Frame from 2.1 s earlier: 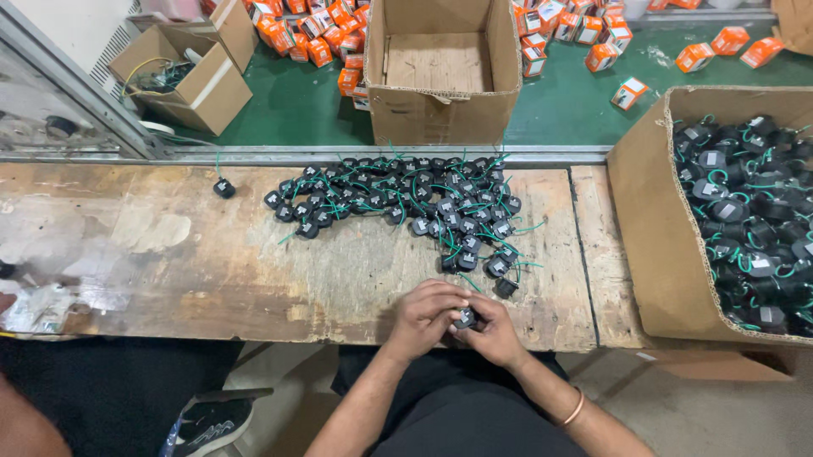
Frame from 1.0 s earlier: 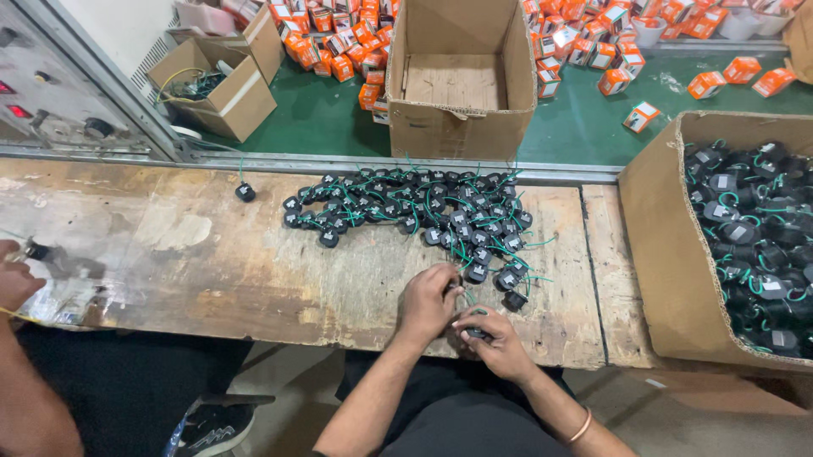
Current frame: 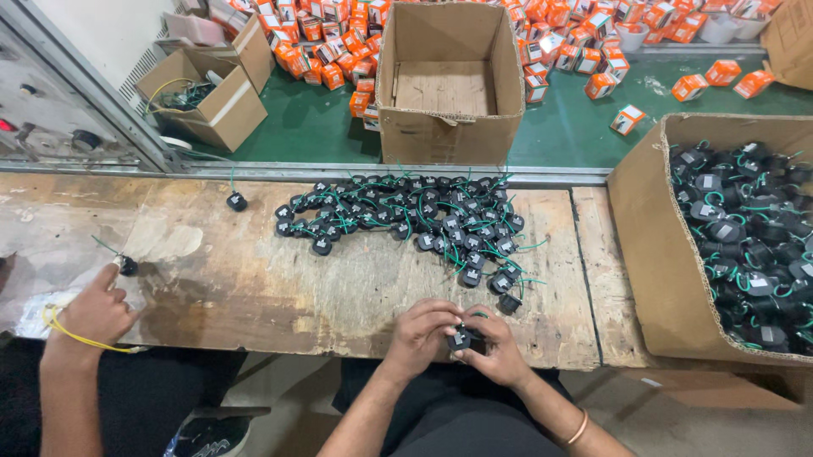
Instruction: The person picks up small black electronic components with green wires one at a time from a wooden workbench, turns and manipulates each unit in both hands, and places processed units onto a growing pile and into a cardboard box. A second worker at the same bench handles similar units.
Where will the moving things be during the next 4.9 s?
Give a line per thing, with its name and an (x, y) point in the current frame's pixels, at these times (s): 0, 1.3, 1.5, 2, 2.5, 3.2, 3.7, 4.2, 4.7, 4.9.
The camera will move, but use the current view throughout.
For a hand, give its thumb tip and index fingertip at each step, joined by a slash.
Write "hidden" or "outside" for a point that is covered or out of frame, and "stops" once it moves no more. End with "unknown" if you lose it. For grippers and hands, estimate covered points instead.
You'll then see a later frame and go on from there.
black component with green wire: (476, 341) (483, 331) (484, 329) hidden hidden (593, 323) hidden hidden hidden hidden
black component with green wire: (460, 338) (484, 348) (494, 339) (498, 335) (489, 345) (595, 352) (766, 307) hidden hidden hidden
black component with green wire: (426, 241) (413, 270) (404, 274) (481, 321) (474, 332) (572, 338) (753, 282) hidden hidden hidden
left hand: (453, 327)/(455, 319) (427, 270)/(416, 247) (408, 266)/(377, 246) (473, 310)/(481, 302) (469, 328)/(457, 322) (447, 317)/(443, 313) (480, 361)/(486, 359) (488, 358)/(491, 358) (486, 353)/(486, 349) (483, 350)/(485, 346)
right hand: (457, 355)/(460, 327) (456, 356)/(466, 341) (461, 341)/(466, 316) (466, 334)/(476, 305) (465, 342)/(465, 318) (572, 344)/(561, 319) (740, 292)/(766, 284) (757, 280)/(809, 271) (808, 345)/outside (752, 365)/(771, 298)

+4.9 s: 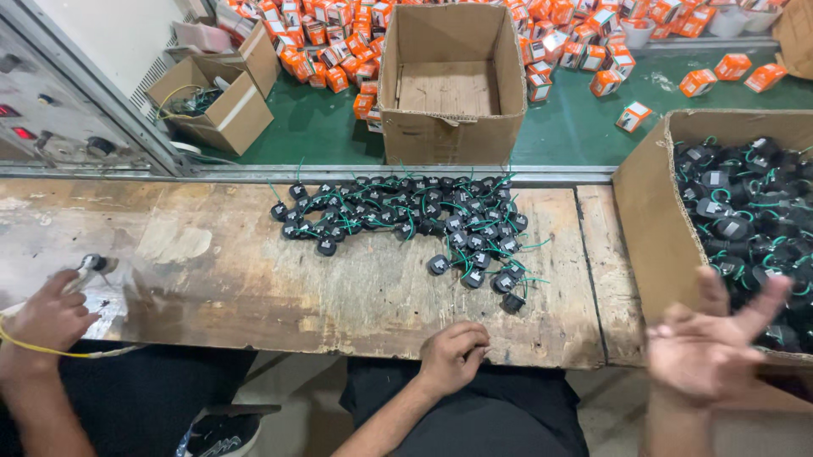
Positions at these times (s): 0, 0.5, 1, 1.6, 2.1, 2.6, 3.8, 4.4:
black component with green wire: (438, 264) (438, 264) (438, 264) (438, 264) (438, 264) (438, 264) (438, 264) (441, 291)
left hand: (482, 348)/(483, 344) (461, 280)/(449, 248) (454, 303)/(451, 299) (486, 338)/(489, 333) (498, 363)/(517, 346) (502, 362)/(532, 316) (457, 298)/(444, 267) (443, 300)/(446, 289)
right hand: (747, 362)/(767, 296) (457, 356)/(456, 350) (490, 325)/(495, 321) (531, 332)/(550, 319) (624, 337)/(641, 353) (660, 344)/(674, 360) (518, 342)/(517, 332) (483, 325)/(487, 293)

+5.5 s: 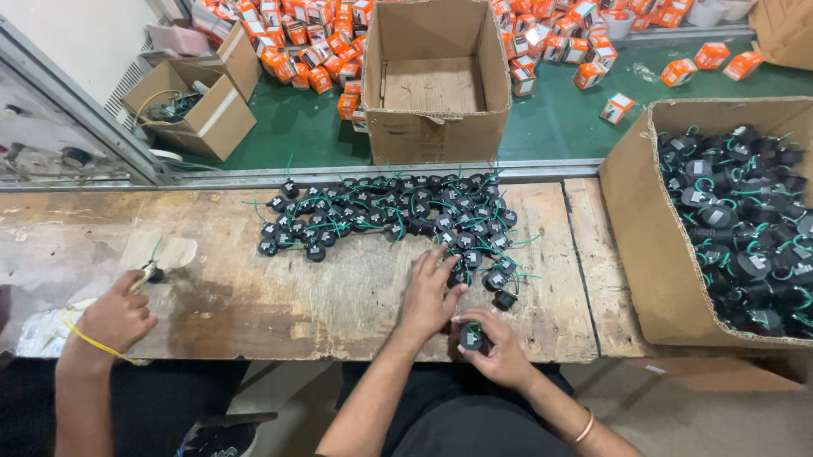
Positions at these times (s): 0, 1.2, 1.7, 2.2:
black component with green wire: (459, 275) (477, 324) (466, 329) (470, 328)
left hand: (461, 289)/(451, 258) (466, 308)/(470, 300) (471, 326)/(456, 318) (437, 253)/(431, 242)
right hand: (464, 348)/(460, 322) (462, 336)/(462, 304) (462, 341)/(459, 317) (462, 339)/(455, 311)

